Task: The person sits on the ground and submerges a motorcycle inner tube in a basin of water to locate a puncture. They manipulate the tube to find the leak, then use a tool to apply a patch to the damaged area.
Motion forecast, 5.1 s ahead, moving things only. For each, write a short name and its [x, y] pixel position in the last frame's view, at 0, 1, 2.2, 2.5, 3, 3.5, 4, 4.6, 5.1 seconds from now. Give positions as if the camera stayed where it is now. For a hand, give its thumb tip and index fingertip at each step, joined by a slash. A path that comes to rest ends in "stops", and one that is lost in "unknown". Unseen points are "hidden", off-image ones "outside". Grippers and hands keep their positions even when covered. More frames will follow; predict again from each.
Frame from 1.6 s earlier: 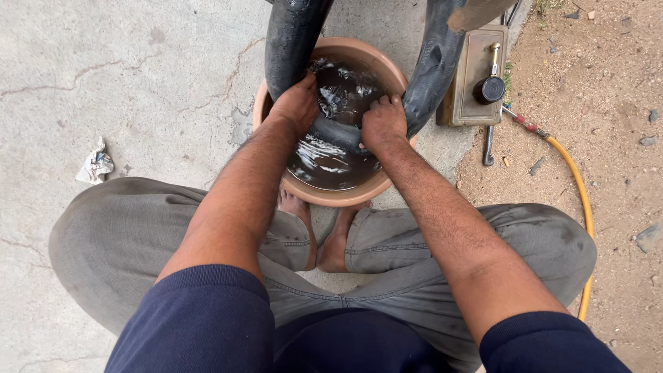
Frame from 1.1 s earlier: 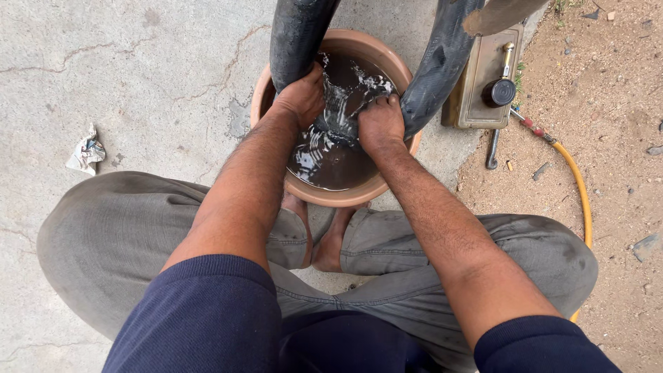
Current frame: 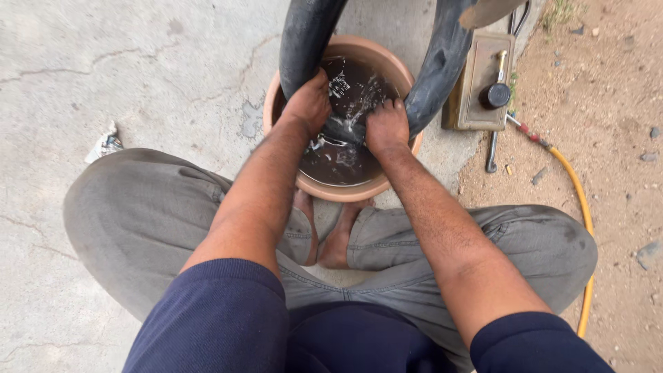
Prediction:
black rubber inner tube: [345, 131] [374, 139] [413, 166] [394, 173] [394, 160] [418, 150] [361, 162] [348, 136] [341, 129]
left hand: [319, 116]/[312, 101] [348, 94]/[321, 32] outside [390, 2]/outside outside outside [332, 128]/[343, 57] [301, 117]/[307, 95] [306, 119]/[307, 102]
right hand: [374, 128]/[376, 122] [376, 82]/[397, 67] [439, 101]/[440, 63] [428, 82]/[446, 33] [412, 54]/[434, 18] [431, 97]/[434, 51] [422, 99]/[428, 68] [383, 145]/[402, 130] [372, 134]/[380, 111]

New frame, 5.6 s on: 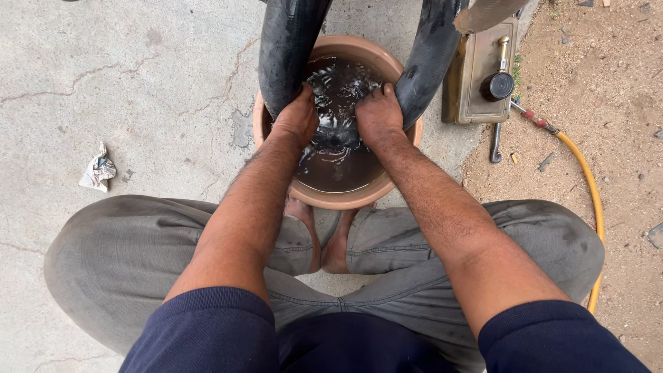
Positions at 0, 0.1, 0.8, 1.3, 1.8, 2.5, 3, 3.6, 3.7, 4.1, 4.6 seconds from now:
black rubber inner tube: [336, 133] [335, 133] [337, 134] [339, 139] [359, 146] [388, 160] [378, 155] [403, 179] [407, 168] [400, 201] [376, 176]
left hand: [305, 127]/[300, 111] [305, 127]/[300, 111] [302, 131]/[299, 115] [308, 135]/[304, 114] [320, 105]/[320, 52] outside outside [350, 27]/outside outside unknown
right hand: [368, 121]/[369, 110] [367, 119]/[368, 108] [366, 130]/[368, 108] [368, 136]/[372, 112] [413, 14]/outside [411, 54]/[422, 23] [413, 43]/outside [407, 6]/outside [412, 9]/outside [423, 75]/[441, 52] [440, 88]/[482, 68]

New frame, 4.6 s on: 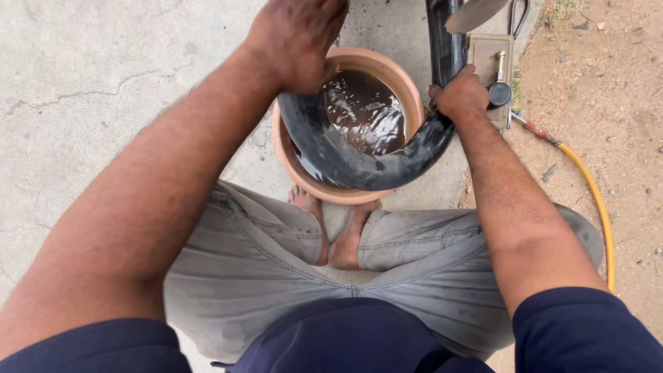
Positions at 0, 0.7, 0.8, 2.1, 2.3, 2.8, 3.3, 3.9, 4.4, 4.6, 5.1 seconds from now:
black rubber inner tube: [363, 171] [342, 145] [339, 147] [330, 120] [327, 124] [322, 133] [323, 152] [329, 157] [338, 137] [335, 134] [334, 132]
left hand: [333, 81]/[340, 10] [301, 99]/[299, 79] [300, 97]/[300, 82] [320, 87]/[313, 73] [313, 90]/[310, 74] [307, 95]/[303, 78] [312, 127]/[306, 113] [306, 157]/[304, 141] [301, 159]/[303, 135] [302, 160]/[304, 136] [306, 152]/[304, 132]
right hand: [429, 92]/[470, 74] [370, 142]/[392, 127] [366, 152]/[388, 133] [350, 132]/[360, 129] [351, 131]/[360, 130] [345, 142]/[360, 132] [340, 163]/[362, 143] [339, 144]/[343, 125] [366, 131]/[371, 95] [361, 130]/[366, 89] [358, 112]/[363, 85]

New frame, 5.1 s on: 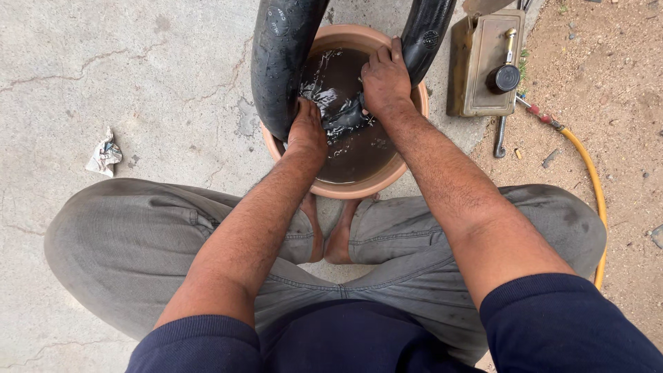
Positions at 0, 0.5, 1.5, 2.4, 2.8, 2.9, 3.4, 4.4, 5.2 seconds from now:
black rubber inner tube: [345, 118] [346, 116] [343, 130] [360, 108] [359, 118] [348, 127] [340, 126] [340, 120] [349, 121]
left hand: [316, 141]/[314, 120] [301, 154]/[308, 128] [314, 139]/[318, 110] [326, 174]/[315, 103] [316, 119]/[329, 96] [315, 125]/[319, 107] [317, 135]/[316, 124] [318, 132]/[318, 117] [307, 134]/[319, 113]
right hand: [370, 96]/[374, 66] [375, 88]/[379, 76] [375, 128]/[363, 108] [410, 100]/[417, 53] [401, 117]/[398, 104] [386, 118]/[387, 111] [366, 121]/[366, 105] [363, 118]/[363, 102] [388, 109]/[381, 100]

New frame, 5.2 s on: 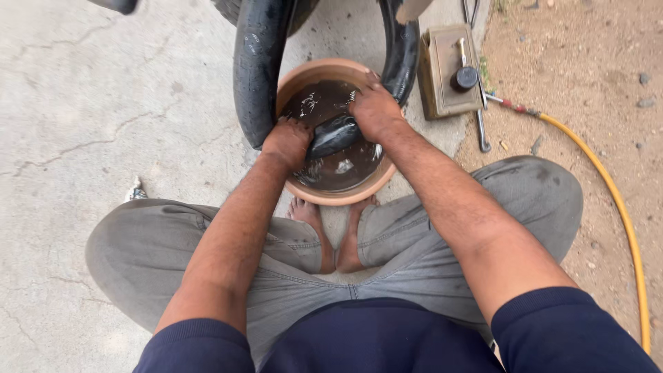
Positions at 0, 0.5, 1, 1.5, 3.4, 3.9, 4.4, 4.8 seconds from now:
black rubber inner tube: [334, 136] [337, 108] [334, 98] [383, 34] hidden hidden [352, 44] [330, 96]
left hand: [299, 153]/[307, 134] [317, 150]/[325, 98] [332, 131]/[350, 100] [263, 123]/[272, 99] unknown
right hand: [365, 118]/[358, 113] [383, 96]/[358, 75] [367, 95]/[357, 81] [322, 56]/[313, 44] [577, 218]/[574, 213] unknown

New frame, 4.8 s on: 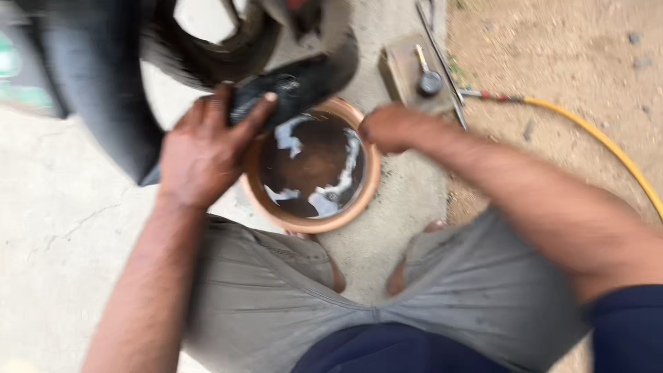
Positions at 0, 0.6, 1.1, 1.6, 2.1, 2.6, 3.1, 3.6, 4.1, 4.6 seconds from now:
black rubber inner tube: [280, 93] [263, 88] [283, 105] [272, 111] [276, 103] [279, 102] [280, 103] [280, 105] [283, 108] [295, 146]
left hand: [255, 134]/[273, 97] [236, 129]/[227, 63] [250, 138]/[250, 97] [267, 147]/[255, 99] [267, 143]/[253, 89] [266, 141]/[256, 89] [266, 141]/[257, 89] [269, 143]/[256, 90] [272, 143]/[261, 94] [272, 185]/[273, 166]
right hand: [381, 141]/[366, 141] [338, 190]/[336, 185] [305, 159]/[302, 161] [284, 88]/[275, 89] [316, 109]/[316, 98] [311, 111]/[313, 102] [310, 111]/[313, 103] [307, 114]/[310, 108] [298, 120]/[307, 119] [386, 89]/[379, 106]

